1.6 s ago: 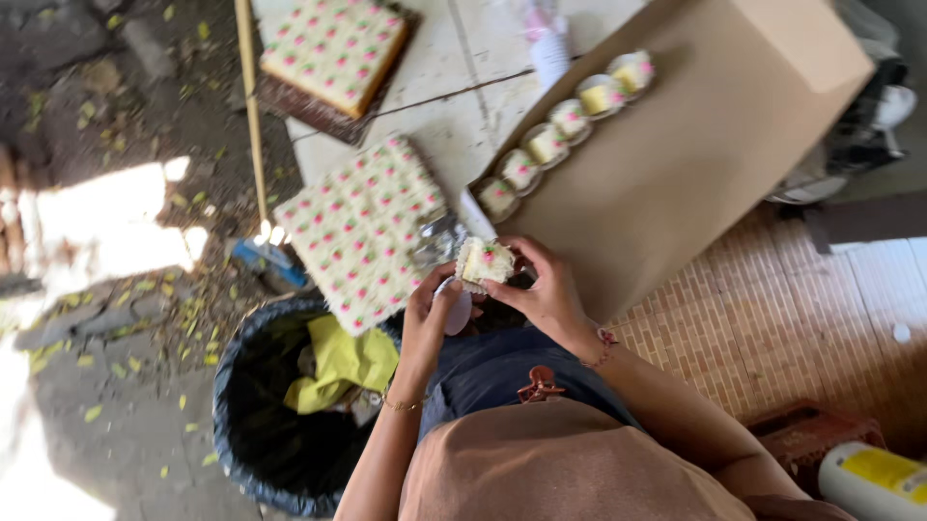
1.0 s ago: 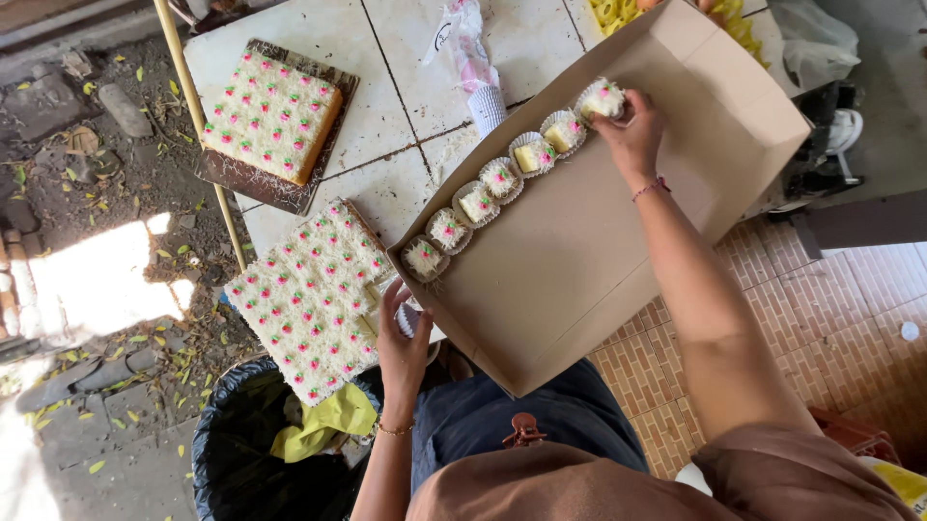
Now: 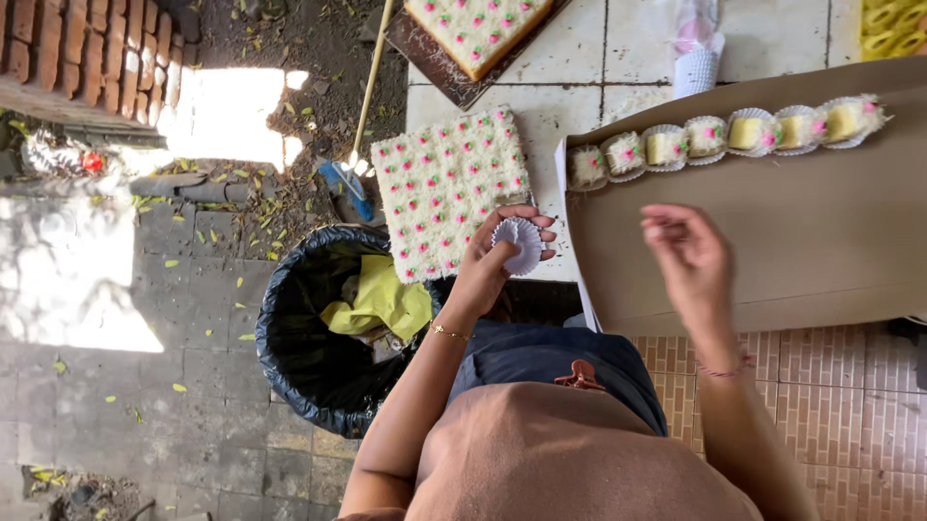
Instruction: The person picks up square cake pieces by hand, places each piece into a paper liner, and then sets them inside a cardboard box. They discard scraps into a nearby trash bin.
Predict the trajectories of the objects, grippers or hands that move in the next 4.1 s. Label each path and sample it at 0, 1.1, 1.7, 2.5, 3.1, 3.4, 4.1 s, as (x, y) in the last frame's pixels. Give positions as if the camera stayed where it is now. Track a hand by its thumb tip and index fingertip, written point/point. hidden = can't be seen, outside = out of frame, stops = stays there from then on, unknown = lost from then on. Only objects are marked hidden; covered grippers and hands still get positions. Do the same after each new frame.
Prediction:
brown cardboard box: (760, 210) (760, 210) (760, 210) (760, 210) (831, 194) (835, 192) (762, 207)
stack of white paper liners: (516, 245) (402, 308) (422, 288) (583, 250) (572, 225) (574, 215) (549, 270)
square frosted cake piece: hidden (481, 253) (456, 273) (657, 245) outside (915, 95) (915, 95)
left hand: (522, 250)/(531, 210) (405, 307)/(399, 302) (431, 287)/(429, 276) (613, 235)/(618, 238) (595, 223)/(585, 191) (592, 216)/(584, 185) (575, 267)/(575, 252)
right hand: (647, 231)/(648, 210) (465, 283)/(479, 254) (458, 295)/(472, 268) (628, 275)/(659, 238) (887, 109)/(919, 101) (875, 129)/outside (630, 239)/(631, 188)

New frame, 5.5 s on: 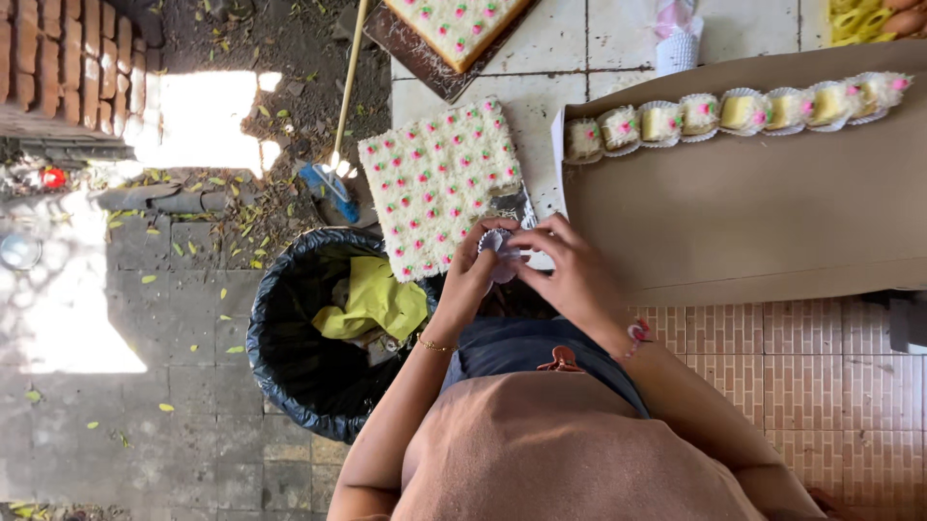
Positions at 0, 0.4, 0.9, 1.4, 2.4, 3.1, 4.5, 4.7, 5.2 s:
brown cardboard box: (753, 181) (753, 181) (753, 181) (753, 181) (790, 174) (800, 172) (826, 162) (825, 169) (810, 176)
stack of white paper liners: (498, 252) (425, 293) (402, 307) (408, 293) (563, 230) (579, 219) (573, 220) stops
square frosted cake piece: hidden hidden (478, 219) (478, 216) outside (908, 55) outside stops
left hand: (491, 258)/(505, 226) (433, 283)/(430, 286) (405, 296)/(402, 302) (414, 284)/(409, 276) (594, 231)/(562, 189) (606, 222)/(579, 178) (601, 226)/(578, 177) stops
right hand: (510, 267)/(509, 247) (457, 276)/(452, 268) (469, 230)/(484, 198) (479, 235)/(493, 214) (903, 109)/outside (890, 73)/(924, 61) (653, 219)/(646, 165) (676, 200)/(688, 139) (796, 172)/(841, 99)

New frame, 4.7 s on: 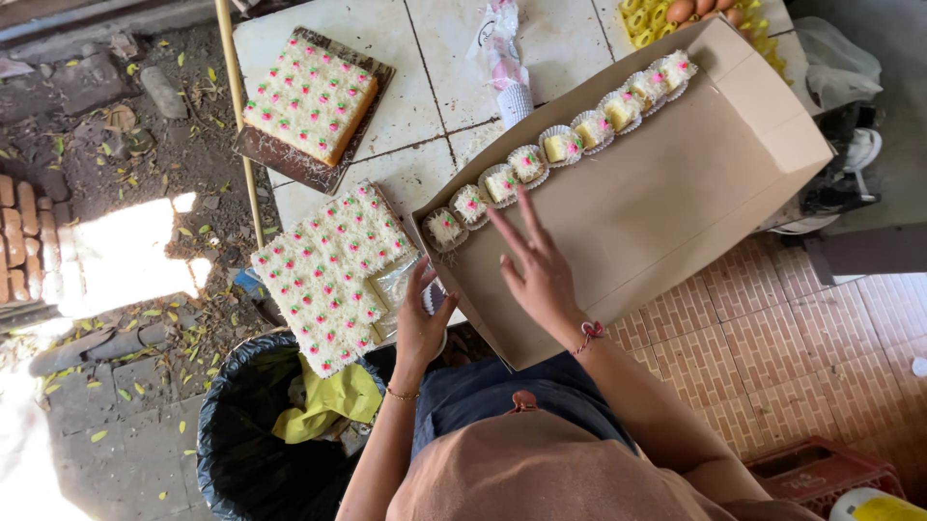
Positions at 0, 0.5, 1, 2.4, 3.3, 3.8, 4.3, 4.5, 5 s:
stack of white paper liners: (433, 298) (434, 298) (386, 312) (316, 402) (395, 323) (431, 299) (435, 286) stops
square frosted cake piece: hidden hidden hidden (386, 267) (507, 243) (684, 47) (663, 24) (663, 24) (654, 18)
left hand: (457, 295)/(427, 254) (462, 294)/(431, 255) (400, 291)/(390, 291) (320, 396)/(316, 386) (413, 310)/(396, 282) (450, 287)/(424, 262) (452, 274)/(427, 247) stops
right hand: (509, 255)/(488, 208) (598, 204)/(598, 143) (555, 220)/(543, 183) (390, 282)/(397, 259) (500, 268)/(526, 225) (671, 59)/(699, 45) (657, 47)/(678, 18) (658, 50)/(676, 13) (655, 45)/(671, 21)

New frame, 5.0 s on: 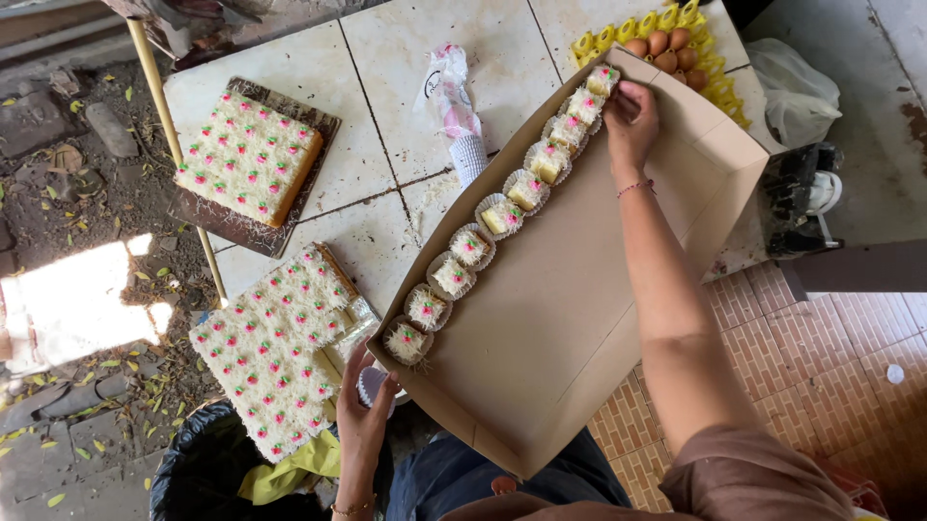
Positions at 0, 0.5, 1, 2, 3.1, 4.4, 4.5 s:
stack of white paper liners: (374, 385) (355, 385) (279, 477) outside (336, 459) (323, 459) (317, 465)
square frosted cake piece: (603, 80) (614, 101) stops
square frosted cake piece: hidden hidden hidden (305, 357) (420, 412) (416, 377) (416, 377)
left hand: (395, 374)/(369, 342) (375, 373)/(340, 340) (289, 473)/(283, 439) outside/(257, 512) (343, 448)/(346, 403) (332, 455)/(332, 426) (319, 471)/(324, 429)
right hand: (607, 105)/(621, 82) (639, 140)/(660, 129) (403, 421)/(398, 403) (309, 375)/(318, 341) (427, 445)/(433, 396) (399, 433)/(399, 414) (357, 467)/(353, 450)

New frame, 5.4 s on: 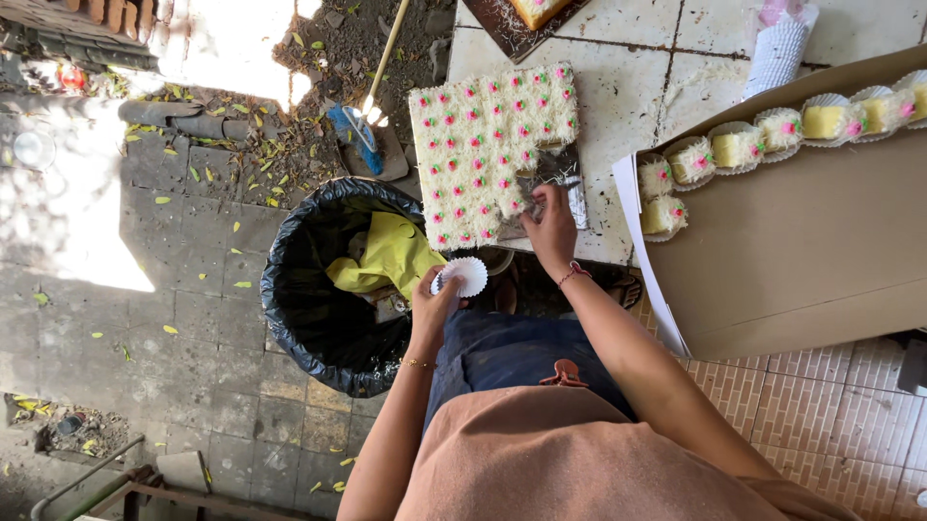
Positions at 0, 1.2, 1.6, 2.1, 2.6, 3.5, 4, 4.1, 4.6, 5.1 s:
brown cardboard box: (789, 217) (789, 217) (789, 217) (789, 217) (789, 217) (789, 217) (789, 217) (789, 217) (789, 217) (872, 208)
stack of white paper liners: (455, 279) (589, 248) (625, 249) (602, 235) (572, 247) (449, 270) (487, 248) (507, 248) (612, 235) (624, 225)
square frosted cake piece: (530, 207) (703, 241) (725, 236) (710, 209) stops
square frosted cake piece: hidden hidden hidden hidden hidden (525, 164) (532, 212) (543, 215) (807, 206) (760, 192)
left hand: (461, 277)/(457, 273) (618, 246)/(615, 220) (653, 251)/(648, 215) (631, 227)/(623, 218) (572, 251)/(593, 221) (459, 261)/(453, 256) (505, 229)/(500, 219) (526, 230)/(525, 220) (647, 230)/(634, 196) (651, 228)/(644, 186)
right hand: (524, 218)/(536, 197) (697, 270)/(740, 236) (720, 263)/(753, 236) (737, 264)/(797, 221) (594, 264)/(603, 243) (524, 183)/(537, 153) (524, 235)/(548, 208) (536, 239)/(566, 210) (786, 231)/(841, 212) (755, 215)/(799, 191)

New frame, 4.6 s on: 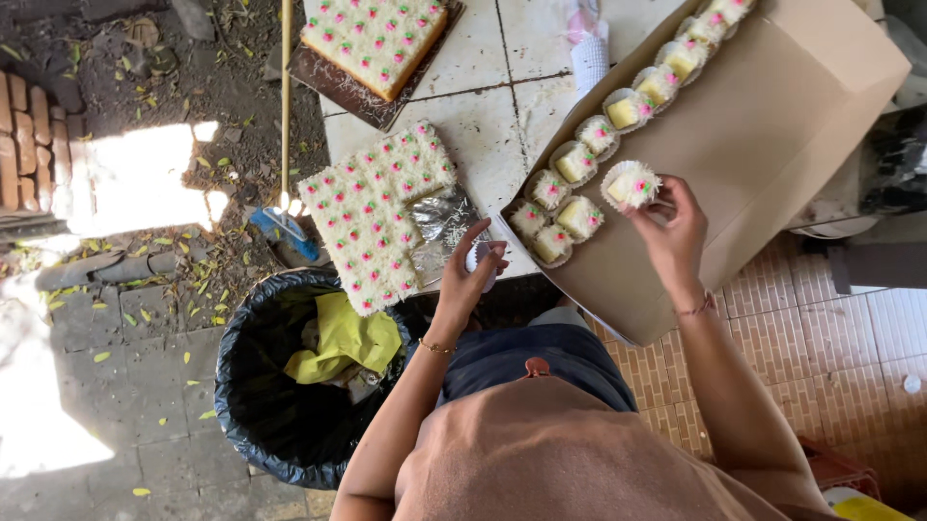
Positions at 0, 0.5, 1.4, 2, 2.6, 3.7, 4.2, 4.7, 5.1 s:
brown cardboard box: (702, 159) (717, 159) (629, 190) (629, 190) (629, 190) (699, 174) (661, 183) stops
stack of white paper liners: (481, 260) (491, 249) (432, 292) (368, 345) (379, 320) (503, 253) (448, 271) (392, 321) (362, 357)
square frosted cake piece: (630, 185) (604, 182) (599, 174) stops
square frosted cake piece: hidden hidden hidden (396, 249) (410, 267) (555, 253) (546, 239) stops
left hand: (503, 248)/(490, 222) (511, 244)/(497, 211) (441, 287)/(441, 259) (372, 335)/(363, 331) (385, 305)/(378, 293) (528, 242)/(492, 200) (468, 256)/(464, 248) (404, 311)/(398, 304) (367, 346)/(362, 347)
right hand: (618, 211)/(649, 183) (604, 203)/(627, 173) (441, 294)/(444, 285) (405, 266)/(410, 231) (412, 291)/(422, 260) (570, 271)/(578, 238) (551, 263)/(555, 238) (417, 299)/(417, 290) (397, 243)/(405, 213)

